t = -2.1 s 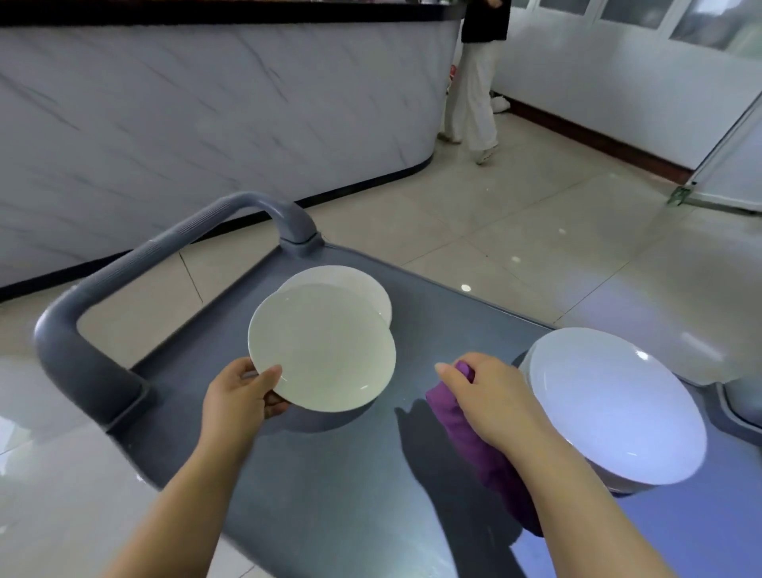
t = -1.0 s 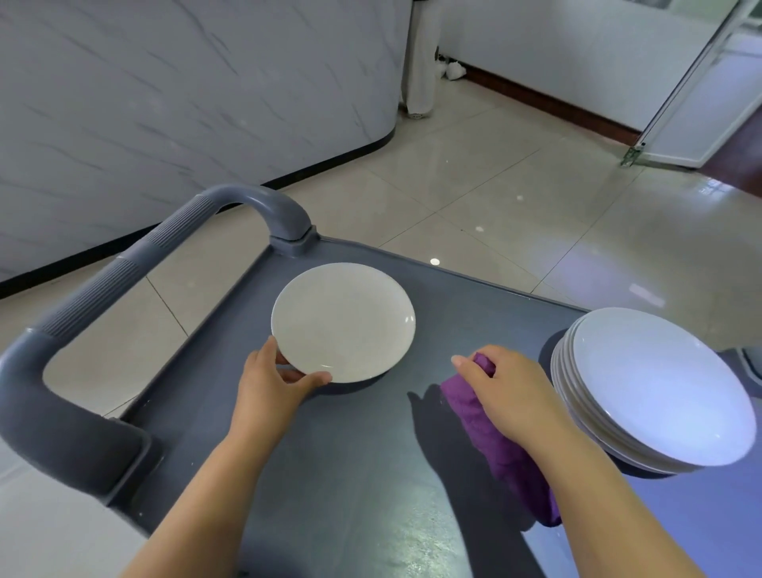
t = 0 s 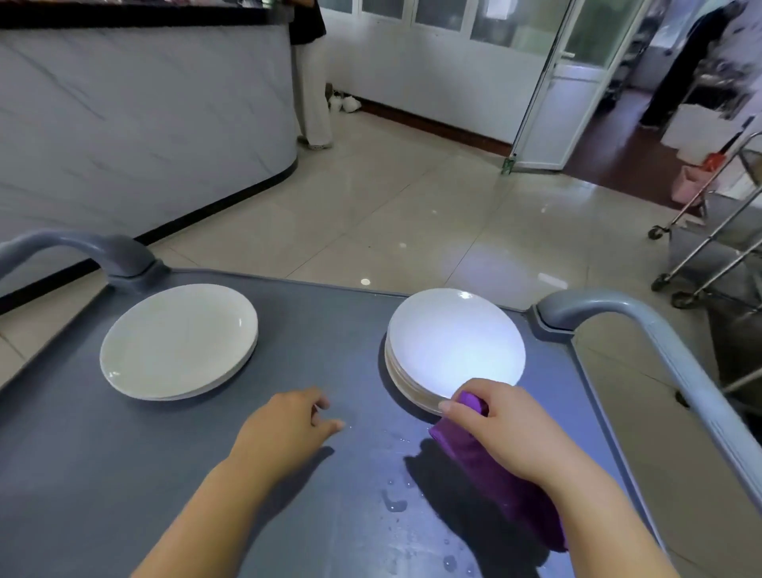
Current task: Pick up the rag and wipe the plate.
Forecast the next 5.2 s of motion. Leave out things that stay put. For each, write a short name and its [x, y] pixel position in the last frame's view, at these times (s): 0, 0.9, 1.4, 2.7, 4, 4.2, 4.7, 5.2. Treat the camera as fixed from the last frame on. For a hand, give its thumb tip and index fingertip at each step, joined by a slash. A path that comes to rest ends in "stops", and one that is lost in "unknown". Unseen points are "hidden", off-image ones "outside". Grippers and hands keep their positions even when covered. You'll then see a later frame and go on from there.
white round plate: [457, 343] [462, 347] [451, 332] [454, 328] [517, 399] [489, 383] [503, 333] [509, 319]
purple cloth: [497, 474] [591, 463] [596, 448] [578, 417] [571, 377] [554, 406] [562, 381] [578, 361]
left hand: [340, 415]/[326, 404] [433, 379]/[425, 384] [419, 357]/[400, 334] [386, 324]/[421, 288] [442, 345]/[485, 322] [436, 346]/[457, 320] [452, 314]/[469, 312] [471, 295]/[479, 308]
right hand: [442, 397]/[465, 421] [566, 408]/[573, 397] [577, 395]/[584, 386] [583, 373]/[579, 356] [557, 308]/[595, 255] [551, 340]/[584, 297] [580, 316]/[624, 278] [598, 297]/[648, 262]

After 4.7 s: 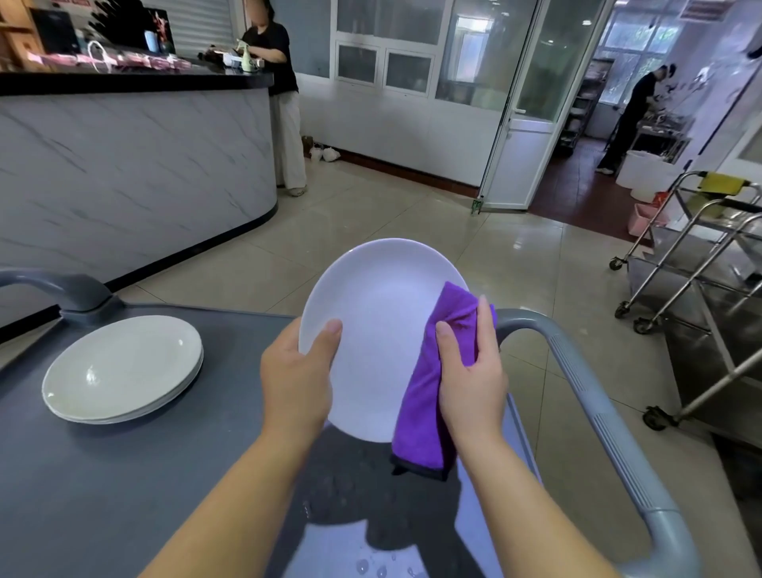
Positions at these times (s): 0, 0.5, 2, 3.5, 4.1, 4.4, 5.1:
white round plate: [387, 340] [391, 327] [380, 364] [422, 352] [424, 366] [434, 347] [391, 355]
purple cloth: [437, 379] [447, 360] [453, 364] [485, 378] [492, 385] [465, 413] [400, 387]
left hand: [333, 322]/[341, 318] [345, 305]/[352, 316] [346, 309]/[344, 314] [385, 323]/[391, 323] [390, 327]/[392, 336] [377, 320]/[393, 334] [341, 313]/[358, 323]
right hand: [445, 322]/[483, 291] [454, 305]/[496, 276] [425, 316]/[451, 261] [472, 318]/[509, 282] [478, 328]/[518, 287] [468, 354]/[510, 335] [379, 450]/[402, 358]

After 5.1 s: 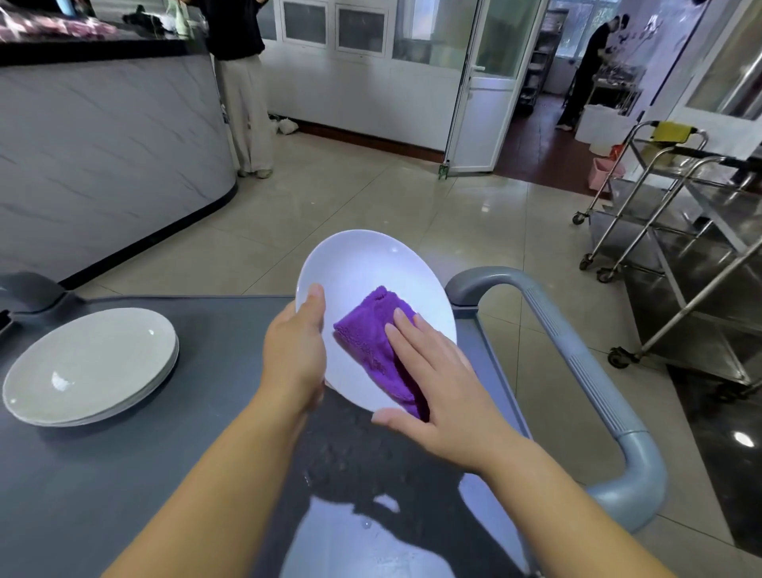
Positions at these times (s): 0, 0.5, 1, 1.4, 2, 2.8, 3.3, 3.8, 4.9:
white round plate: [375, 319] [373, 324] [385, 327] [378, 340] [367, 339] [358, 294] [351, 296] [346, 309] [338, 305]
purple cloth: [387, 349] [406, 340] [483, 341] [487, 292] [421, 306] [423, 327] [433, 309] [438, 307] [430, 309]
left hand: [319, 282]/[338, 290] [346, 305]/[358, 322] [364, 332]/[336, 282] [367, 333]/[326, 315] [363, 325]/[327, 313] [341, 299]/[306, 284] [335, 309]/[299, 268] [321, 315]/[292, 274] [319, 305]/[284, 270]
right hand: [372, 412]/[385, 321] [431, 364]/[406, 330] [429, 352]/[430, 302] [496, 252]/[492, 244] [402, 267]/[412, 226] [456, 258]/[449, 257] [455, 237]/[450, 233] [441, 238]/[446, 227] [439, 241]/[451, 227]

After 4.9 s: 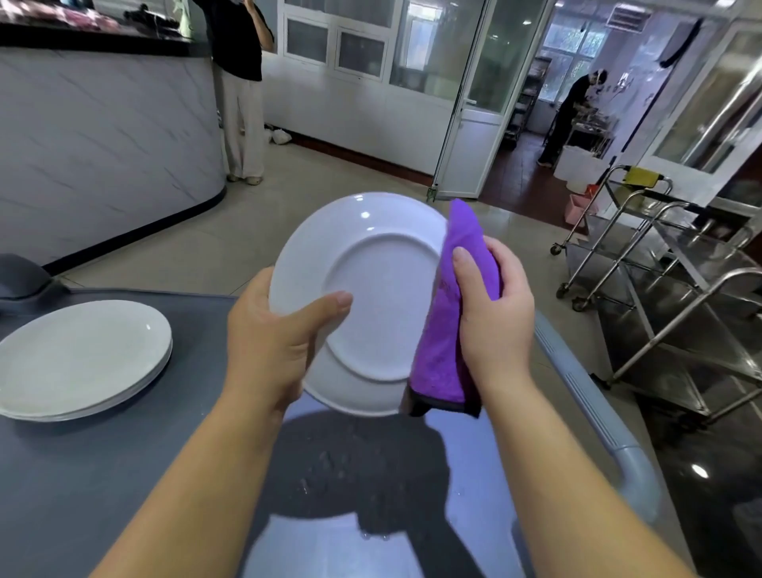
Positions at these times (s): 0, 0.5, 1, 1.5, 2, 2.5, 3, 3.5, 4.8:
white round plate: [368, 304] [365, 298] [369, 317] [370, 314] [366, 309] [341, 314] [356, 336] [340, 324] [291, 344]
purple cloth: [452, 315] [450, 316] [462, 319] [457, 317] [439, 330] [357, 374] [356, 371] [405, 396] [379, 395]
left hand: [355, 301]/[317, 266] [344, 295]/[306, 269] [350, 308]/[302, 281] [350, 318]/[312, 280] [310, 280]/[313, 292] [279, 279]/[283, 298] [296, 298]/[300, 311] [281, 291]/[283, 299] [216, 363]/[223, 349]
right hand: [467, 250]/[477, 238] [461, 250]/[472, 241] [452, 258]/[470, 239] [450, 261]/[472, 239] [432, 289]/[474, 260] [345, 368]/[339, 324] [338, 350]/[340, 298] [362, 421]/[397, 322] [358, 327]/[365, 336]

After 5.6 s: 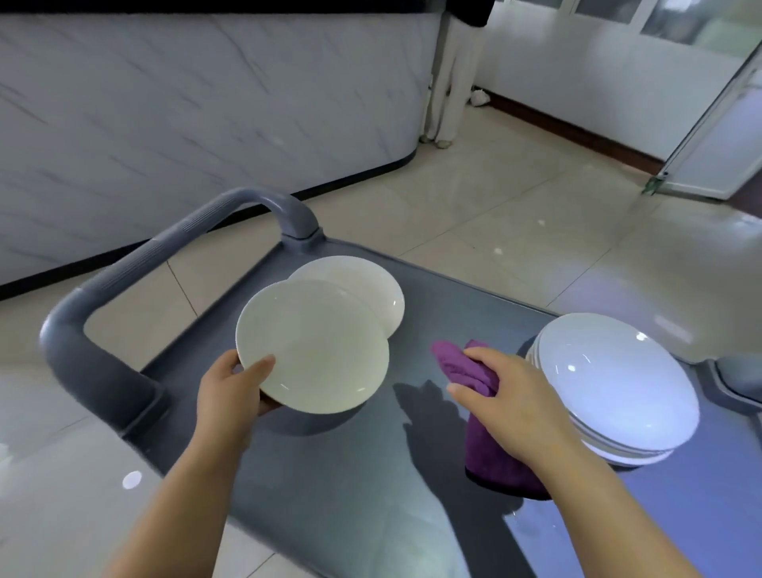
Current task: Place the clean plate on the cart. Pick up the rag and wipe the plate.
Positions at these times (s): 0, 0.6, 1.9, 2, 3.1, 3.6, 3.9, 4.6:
white round plate: [312, 346] [326, 312] [336, 302] stops
white round plate: [618, 381] [618, 381] [618, 381] [618, 381] [605, 383] [602, 392] [599, 395] [609, 390]
purple cloth: [491, 427] [470, 413] [535, 483] [578, 516] outside outside outside outside
left hand: [268, 359]/[268, 351] [274, 304]/[278, 325] [359, 396]/[342, 384] [384, 411]/[367, 401] [561, 397]/[551, 410] [563, 405]/[544, 409] [560, 405]/[540, 403] [566, 395]/[562, 391]
right hand: [451, 382]/[453, 358] [436, 374]/[445, 348] [486, 454]/[486, 406] [517, 488]/[511, 433] outside outside outside outside

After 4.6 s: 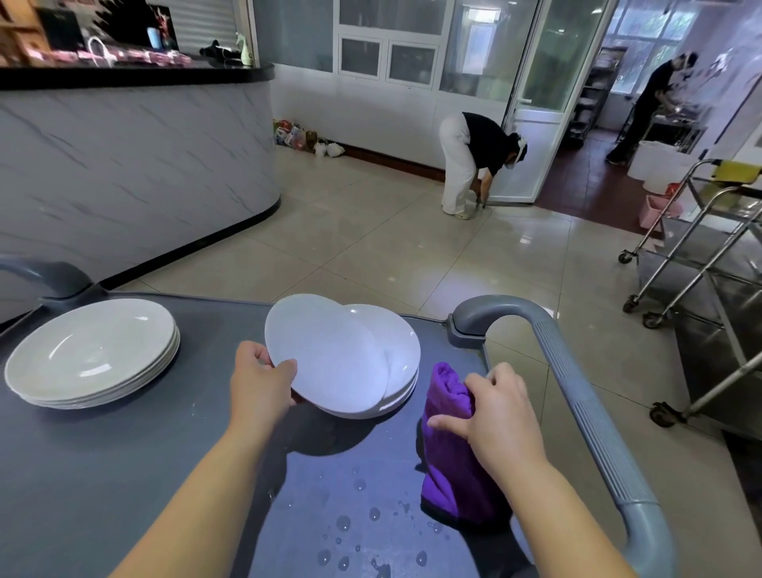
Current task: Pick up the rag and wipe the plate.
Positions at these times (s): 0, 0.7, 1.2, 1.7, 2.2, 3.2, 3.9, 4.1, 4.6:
white round plate: [326, 353] [346, 304] [372, 294] [333, 314] [325, 328] [368, 333] [372, 315] [378, 286] [375, 292]
purple cloth: [457, 450] [462, 432] [478, 416] [459, 433] [448, 403] [413, 312] [429, 320] [408, 355] [398, 368]
left hand: [286, 366]/[270, 362] [286, 297]/[303, 284] [322, 276]/[343, 264] [280, 268]/[290, 258] [259, 288]/[267, 286] [305, 289]/[314, 280] [313, 278]/[320, 272] [322, 280]/[321, 271] [306, 277]/[312, 278]
right hand: [425, 418]/[473, 409] [447, 350]/[483, 373] [474, 358]/[483, 381] [467, 344]/[469, 374] [460, 322]/[465, 349] [399, 276]/[434, 237] [426, 266]/[460, 227] [435, 290]/[466, 282] [438, 300]/[472, 293]

